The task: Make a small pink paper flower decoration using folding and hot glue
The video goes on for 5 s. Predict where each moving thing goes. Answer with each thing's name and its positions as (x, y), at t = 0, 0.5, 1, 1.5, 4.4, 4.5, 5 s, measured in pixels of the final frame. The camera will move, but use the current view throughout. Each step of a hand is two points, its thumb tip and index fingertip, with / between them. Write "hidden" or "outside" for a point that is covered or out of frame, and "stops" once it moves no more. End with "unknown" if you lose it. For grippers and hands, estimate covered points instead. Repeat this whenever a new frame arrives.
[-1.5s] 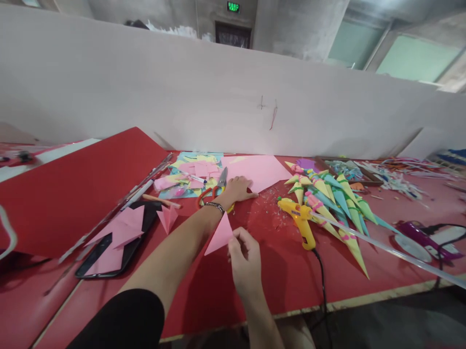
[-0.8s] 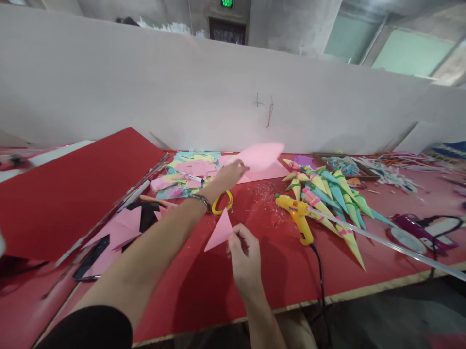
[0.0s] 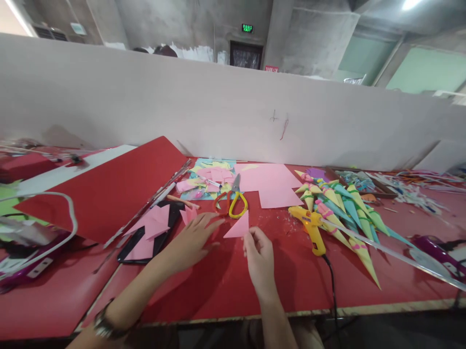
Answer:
folded pink paper triangle: (239, 227) (236, 230) (232, 232) (234, 232) (223, 243) (224, 240) (228, 233)
thin wooden stick: hidden hidden hidden hidden (253, 156) (251, 163) (214, 197)
left hand: (214, 241)/(227, 223) (181, 274)/(193, 249) (183, 268)/(195, 248) (180, 273)/(195, 251) (239, 161)/(240, 169) (238, 166)/(243, 171) (202, 205)/(202, 197)
right hand: (246, 234)/(246, 247) (245, 236)/(243, 244) (239, 235)/(237, 242) (241, 238)/(242, 247) (230, 244)/(229, 260) (230, 243)/(229, 259) (235, 240)/(233, 249)

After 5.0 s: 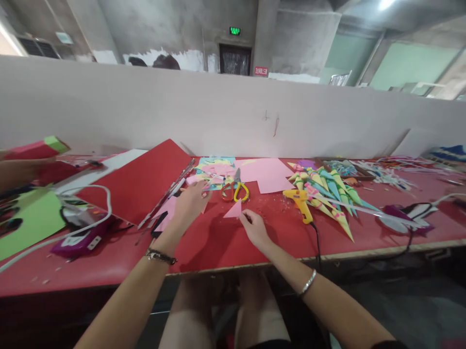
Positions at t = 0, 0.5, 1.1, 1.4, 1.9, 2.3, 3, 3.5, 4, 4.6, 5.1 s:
folded pink paper triangle: (234, 210) (237, 207) (237, 205) (238, 205) (240, 203) (240, 202) (233, 209) (233, 208) (238, 213) (231, 207) (229, 206)
thin wooden stick: (221, 184) (218, 194) (232, 198) (231, 200) (230, 196) (235, 192) (231, 194) (235, 191) (246, 195) (253, 200) (250, 197)
folded pink paper triangle: (205, 203) (205, 203) (227, 202) (227, 211) stops
left hand: (211, 190)/(210, 185) (210, 207)/(205, 203) (223, 208)/(219, 216) (220, 211)/(217, 219) (222, 206)/(222, 214) (224, 205)/(225, 216) (229, 213)/(230, 211) (231, 209)/(223, 216) (237, 217)/(230, 224) (229, 212)/(225, 222) (229, 216)/(225, 223)
right hand: (240, 214)/(239, 222) (243, 212)/(243, 218) (244, 210)/(242, 216) (244, 209)/(243, 216) (245, 207)/(244, 213) (244, 206)/(244, 212) (237, 213)/(238, 220) (243, 196)/(244, 185) (247, 194)/(243, 197) (257, 192)/(257, 196) (247, 195)/(247, 198)

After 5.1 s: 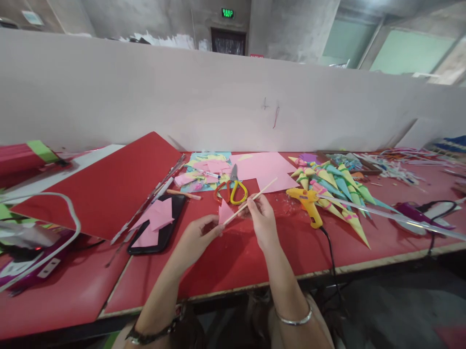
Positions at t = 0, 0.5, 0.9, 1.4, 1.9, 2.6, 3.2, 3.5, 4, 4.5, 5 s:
folded pink paper triangle: (225, 213) (228, 220) (211, 209) (221, 214) (226, 212) (227, 212) (230, 214) (232, 217) (229, 220) (227, 219) (222, 220)
thin wooden stick: (250, 202) (246, 201) (229, 198) (251, 213) (255, 210) (256, 211) (252, 224) (253, 229) (250, 230) (248, 231) (243, 235)
left hand: (226, 226)/(221, 234) (226, 226)/(223, 240) (212, 218)/(206, 228) (221, 220)/(214, 230) (223, 220)/(221, 227) (220, 220)/(215, 230) (217, 215)/(214, 234) (218, 215)/(212, 234) (211, 221)/(204, 242) (211, 217)/(206, 238) (209, 214)/(200, 242)
right hand: (247, 199)/(247, 203) (233, 211)/(231, 214) (233, 213)/(226, 214) (225, 227)/(223, 208) (228, 222)/(226, 220) (230, 219)/(228, 220) (227, 221)/(224, 228) (227, 223)/(222, 228) (223, 229)/(225, 243) (219, 228)/(217, 228) (216, 227)/(212, 227)

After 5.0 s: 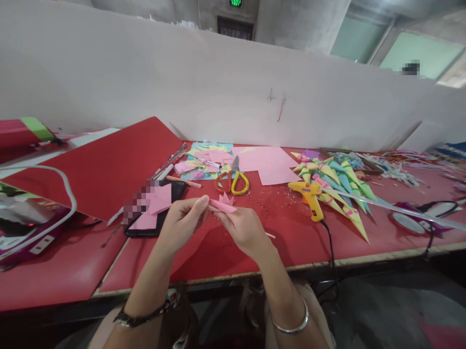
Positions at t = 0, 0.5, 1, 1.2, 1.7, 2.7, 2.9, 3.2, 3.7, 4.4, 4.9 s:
folded pink paper triangle: (222, 206) (228, 204) (234, 204) (231, 201) (229, 204) (229, 202) (231, 204) (228, 206) (224, 211) (223, 211) (217, 209)
left hand: (209, 198)/(199, 225) (214, 204)/(212, 201) (219, 199)/(219, 206) (216, 195)/(217, 202) (214, 195)/(217, 202) (219, 198)/(220, 207) (215, 199)/(219, 211) (210, 198)/(208, 219) (207, 196)/(197, 221) (208, 201)/(205, 223) (206, 195)/(196, 221)
right hand: (216, 212)/(211, 213) (221, 210)/(216, 228) (224, 212)/(218, 221) (222, 209)/(222, 214) (226, 207)/(214, 206) (225, 207)/(214, 203) (225, 208)/(211, 203) (223, 211)/(209, 206) (217, 215)/(211, 214) (216, 215)/(202, 216) (218, 213)/(209, 202)

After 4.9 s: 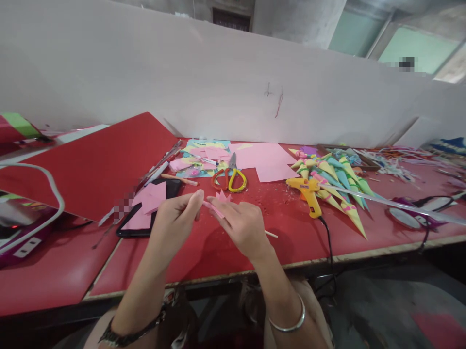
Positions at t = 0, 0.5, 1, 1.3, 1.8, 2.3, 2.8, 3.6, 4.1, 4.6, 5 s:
folded pink paper triangle: (213, 207) (215, 212) (205, 207) (206, 204) (214, 207) (208, 204) (211, 206) (208, 203) (215, 206) (198, 195) (191, 188)
thin wooden stick: (242, 220) (242, 222) (242, 225) (242, 218) (243, 219) (246, 218) (240, 220) (244, 217) (243, 213) (255, 209) (257, 208)
left hand: (201, 194)/(190, 220) (202, 200)/(199, 223) (200, 191)/(190, 220) (198, 192)/(191, 219) (201, 197)/(197, 223) (201, 191)/(201, 218) (202, 198)/(196, 220) (201, 194)/(196, 217) (202, 197)/(195, 217) (186, 190)/(189, 201) (210, 208)/(210, 199)
right hand: (213, 211)/(205, 200) (212, 216)/(198, 214) (212, 211)/(208, 206) (213, 208)/(207, 208) (213, 212)/(208, 211) (212, 209)/(214, 208) (212, 212)/(205, 213) (214, 209)/(212, 207) (218, 209)/(215, 200) (232, 203)/(230, 202) (236, 202)/(232, 200)

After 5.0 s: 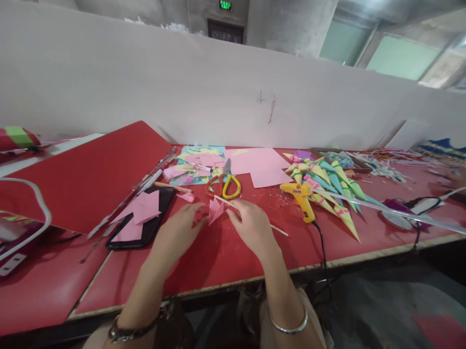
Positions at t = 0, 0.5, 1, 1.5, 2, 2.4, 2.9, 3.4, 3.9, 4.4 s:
thin wooden stick: (251, 215) (248, 215) (243, 211) (247, 208) (248, 208) (250, 206) (237, 206) (231, 209) (231, 214) (229, 218)
folded pink paper triangle: (216, 210) (216, 205) (211, 190) (220, 191) (221, 188) (220, 191) (208, 189) (207, 184) (208, 189) (203, 194)
left hand: (204, 217)/(204, 207) (209, 219)/(212, 221) (211, 213)/(208, 219) (214, 203)/(215, 200) (222, 202)/(224, 200) (210, 203)/(208, 217) (205, 199)/(206, 208) (211, 203)/(215, 208) (208, 206)/(212, 218) (207, 208)/(214, 216)
right hand: (230, 211)/(226, 208) (226, 210)/(224, 204) (222, 206)/(222, 203) (230, 202)/(227, 207) (229, 205)/(220, 205) (232, 201)/(228, 206) (221, 203)/(221, 184) (218, 206)/(219, 180) (214, 208)/(214, 217) (209, 214)/(215, 224)

